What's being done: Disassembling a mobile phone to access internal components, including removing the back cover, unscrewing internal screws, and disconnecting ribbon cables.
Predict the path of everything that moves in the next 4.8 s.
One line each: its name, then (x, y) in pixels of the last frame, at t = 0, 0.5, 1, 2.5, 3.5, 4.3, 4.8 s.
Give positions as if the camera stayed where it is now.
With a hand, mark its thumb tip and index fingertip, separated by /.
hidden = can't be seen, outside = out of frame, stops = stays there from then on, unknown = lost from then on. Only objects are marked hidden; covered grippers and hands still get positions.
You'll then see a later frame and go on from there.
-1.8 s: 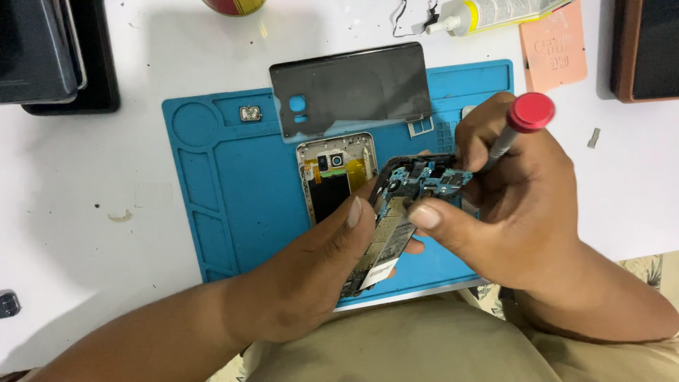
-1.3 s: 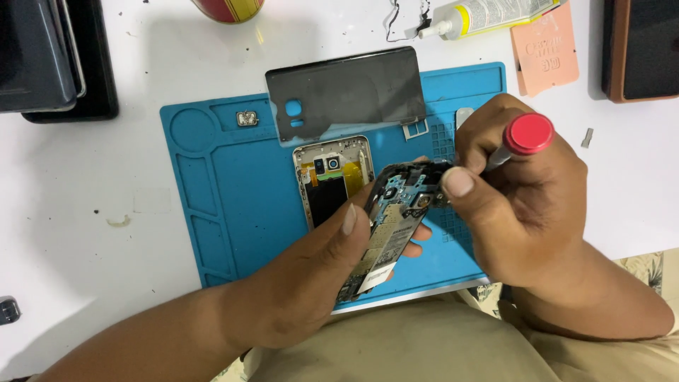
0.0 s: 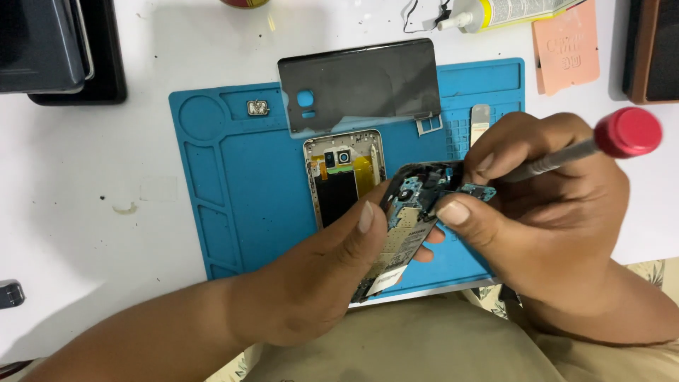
phone chassis with Samsung battery: (401, 233) (395, 232) (381, 223) (340, 196) (334, 180) (326, 177) (327, 165)
blue phone motherboard: (422, 207) (419, 206) (420, 205) (517, 304) (445, 244) (419, 264) (418, 280)
red-capped screwdriver: (554, 161) (542, 170) (538, 174) (556, 230) (595, 181) (558, 217) (556, 254)
square rear camera module: hidden (438, 203) (444, 203) hidden (468, 232) (439, 252) (436, 270)
left hand: (367, 207)/(437, 178) (367, 193)/(430, 194) (349, 178)/(447, 211) (352, 275)/(340, 131) (327, 204)/(299, 242) (305, 204)/(310, 216) (309, 226)/(333, 226)
right hand: (447, 200)/(497, 175) (433, 225)/(493, 174) (432, 215)/(469, 172) (575, 241)/(593, 260) (510, 237)/(514, 223) (486, 262)/(472, 258) (483, 284)/(470, 284)

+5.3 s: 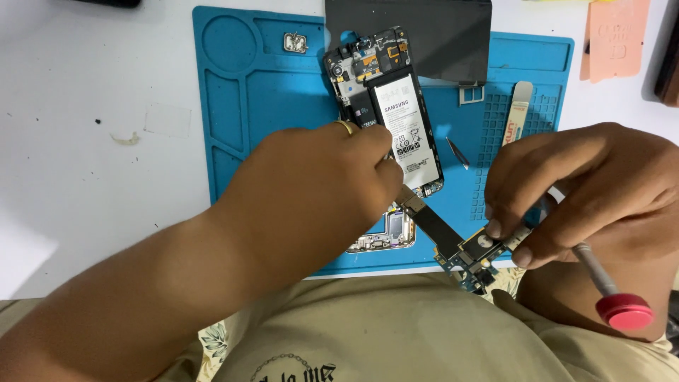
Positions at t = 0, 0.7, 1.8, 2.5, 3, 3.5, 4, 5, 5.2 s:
blue phone motherboard: (458, 253) (462, 255) (469, 193) (453, 131) (449, 124) (446, 125) (443, 123) (439, 109) (446, 112)
red-capped screwdriver: (590, 262) (599, 269) (660, 160) (542, 183) (513, 192) (501, 185) (502, 190) (558, 103) (512, 125)
square rear camera module: (482, 244) (484, 246) (481, 176) (460, 110) (453, 114) (452, 110) (449, 106) (446, 86) (452, 89)
left hand: (349, 182)/(368, 182) (340, 173)/(364, 188) (439, 219)/(442, 167) (424, 100)/(445, 93) (423, 106)/(440, 100) (418, 106)/(438, 97) (437, 128)/(429, 89) (439, 152)/(419, 87) (448, 155)/(436, 92)
right hand: (543, 257)/(519, 263) (544, 260)/(520, 258) (513, 191)/(523, 174) (463, 147)/(475, 129) (458, 138)/(462, 135) (452, 135)/(470, 136) (459, 129)/(465, 132) (503, 132)/(489, 116) (469, 146)/(469, 138)

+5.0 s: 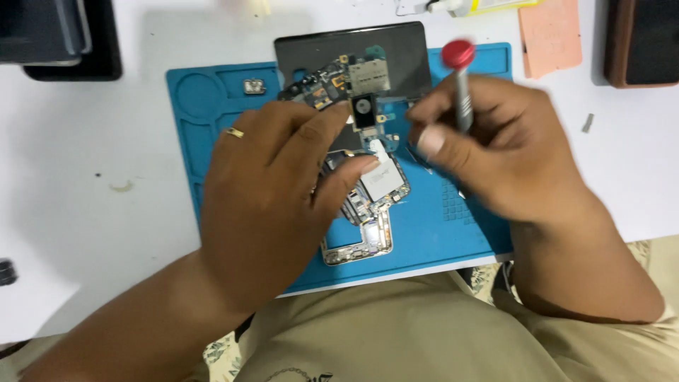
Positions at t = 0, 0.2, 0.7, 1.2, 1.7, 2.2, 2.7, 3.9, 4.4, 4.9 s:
blue phone motherboard: (363, 127) (371, 129) (408, 172) (394, 162) (393, 165) (394, 162) (391, 166) (402, 170) (402, 139) (401, 145)
red-capped screwdriver: (464, 108) (433, 131) (452, 122) (453, 148) (441, 149) (444, 151) (444, 157) (457, 184) (445, 113) (447, 136)
square rear camera module: (364, 108) (372, 110) (395, 162) (390, 152) (388, 151) (386, 150) (385, 157) (383, 146) (378, 153) (371, 160)
tiny black front camera module: hidden hidden hidden hidden hidden (418, 121) (417, 131) (419, 140) stops
left hand: (372, 163)/(340, 112) (379, 165)/(352, 115) (364, 161)/(391, 170) (364, 160)/(380, 187) (372, 171)/(388, 130) (361, 160)/(383, 167) (363, 164)/(383, 164) (347, 137)/(386, 171) (365, 168)/(374, 126) (360, 168)/(376, 143)
right hand: (422, 139)/(413, 127) (399, 155)/(402, 147) (428, 148)/(428, 156) (406, 148)/(426, 150) (413, 152)/(429, 143) (414, 147)/(421, 138) (406, 152)/(424, 152) (422, 166)/(417, 146) (417, 140)/(421, 132) (400, 168)/(418, 143)

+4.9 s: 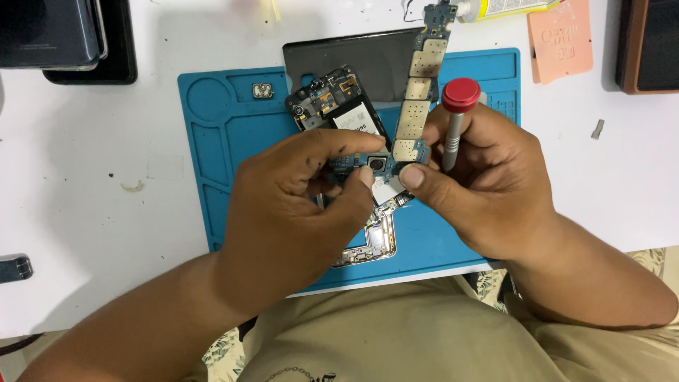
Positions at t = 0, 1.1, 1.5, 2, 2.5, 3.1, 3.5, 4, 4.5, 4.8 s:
blue phone motherboard: (407, 149) (422, 219) (415, 216) (419, 223) (429, 244) (423, 211) stops
red-capped screwdriver: (453, 140) (472, 179) (456, 178) (459, 179) (429, 196) (483, 148) (490, 68) (449, 93) (460, 101) (519, 45)
square rear camera module: (377, 163) hidden hidden hidden hidden (456, 168) (470, 101) (460, 109) (451, 116) (445, 120)
left hand: (366, 171)/(382, 147) (373, 212)/(383, 193) (370, 187)/(390, 208) (396, 216)/(398, 208) (391, 205)/(407, 208) (396, 211)/(390, 198) (369, 204)/(383, 188) (380, 197)/(388, 199) (380, 202)/(388, 195) (379, 194)/(386, 193)
right hand: (406, 172)/(424, 146) (437, 204)/(428, 190) (424, 205)/(404, 176) (421, 217)/(412, 194) (417, 208)/(419, 196) (467, 169)/(459, 158) (478, 90)/(470, 99) (449, 109)/(459, 124) (447, 114)/(465, 121) (508, 60)/(522, 79)

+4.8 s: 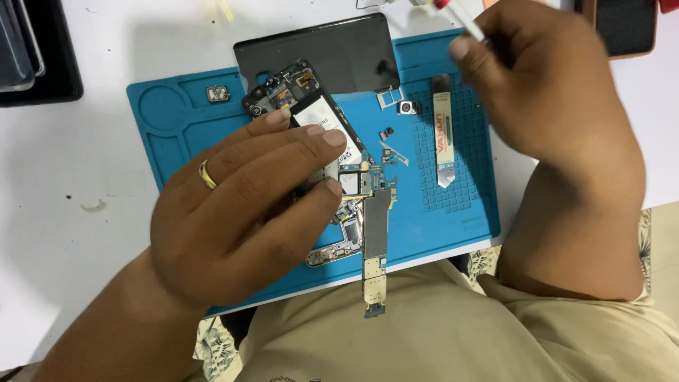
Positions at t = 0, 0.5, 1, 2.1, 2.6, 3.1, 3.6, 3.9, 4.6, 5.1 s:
blue phone motherboard: (376, 204) (376, 204) (365, 204) (354, 216) (347, 212) (355, 208) (369, 199) (380, 124) (341, 156) (303, 143)
red-capped screwdriver: (469, 25) (519, 12) (427, 146) (424, 135) (429, 124) (439, 118) (417, 148) (455, 89) (408, 122) (441, 101)
left hand: (332, 192)/(337, 190) (333, 203)/(340, 191) (333, 202)/(337, 208) (350, 205)/(335, 211) (347, 218)/(342, 200) (331, 204)/(338, 190) (328, 186)/(311, 177) (328, 190)/(286, 116) (357, 190)/(376, 179) (352, 178)/(329, 194)
right hand: (460, 41)/(477, 60) (479, 10)/(486, 42) (402, 181)/(406, 176) (400, 164)/(405, 172) (407, 153)/(408, 158) (423, 144)/(408, 154) (393, 180)/(397, 184) (416, 125)/(431, 126) (379, 170)/(388, 164) (397, 130)/(388, 110)

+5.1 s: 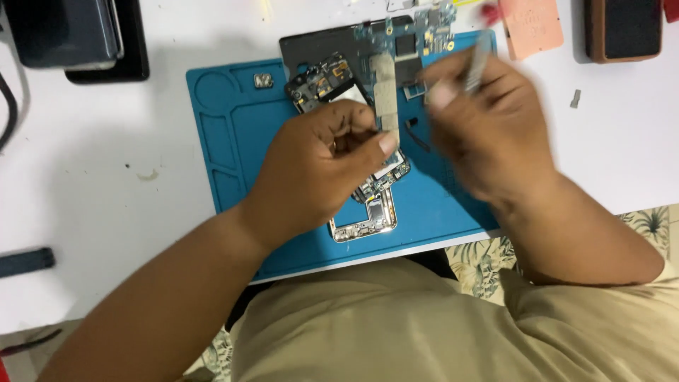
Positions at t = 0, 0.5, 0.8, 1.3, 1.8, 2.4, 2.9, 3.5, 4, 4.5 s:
phone chassis with Samsung battery: (342, 106) (342, 106) (342, 106) (358, 120) (364, 117) (351, 117) (348, 123) (357, 117) (395, 199) (387, 133)
blue phone motherboard: (385, 64) (435, 104) (474, 103) (441, 116) (436, 110) stops
red-capped screwdriver: (477, 64) (529, 47) (540, 72) (511, 99) (515, 102) (508, 80) stops
left hand: (391, 141)/(370, 156) (410, 164)/(384, 174) (385, 145)/(387, 135) (353, 134)/(343, 95) (356, 138)/(347, 91) (364, 188)/(339, 68) (357, 202)/(338, 68) (360, 204)/(344, 50) (382, 182)/(374, 178) (376, 149)/(375, 121)
right hand: (435, 95)/(425, 82) (486, 62)/(489, 71) (509, 93)/(513, 105) (482, 115)/(485, 121) (488, 116)/(494, 113) (516, 94)/(520, 75) (414, 160)/(406, 128) (406, 155)/(401, 136) (422, 151)/(384, 150) (414, 133)/(420, 54)

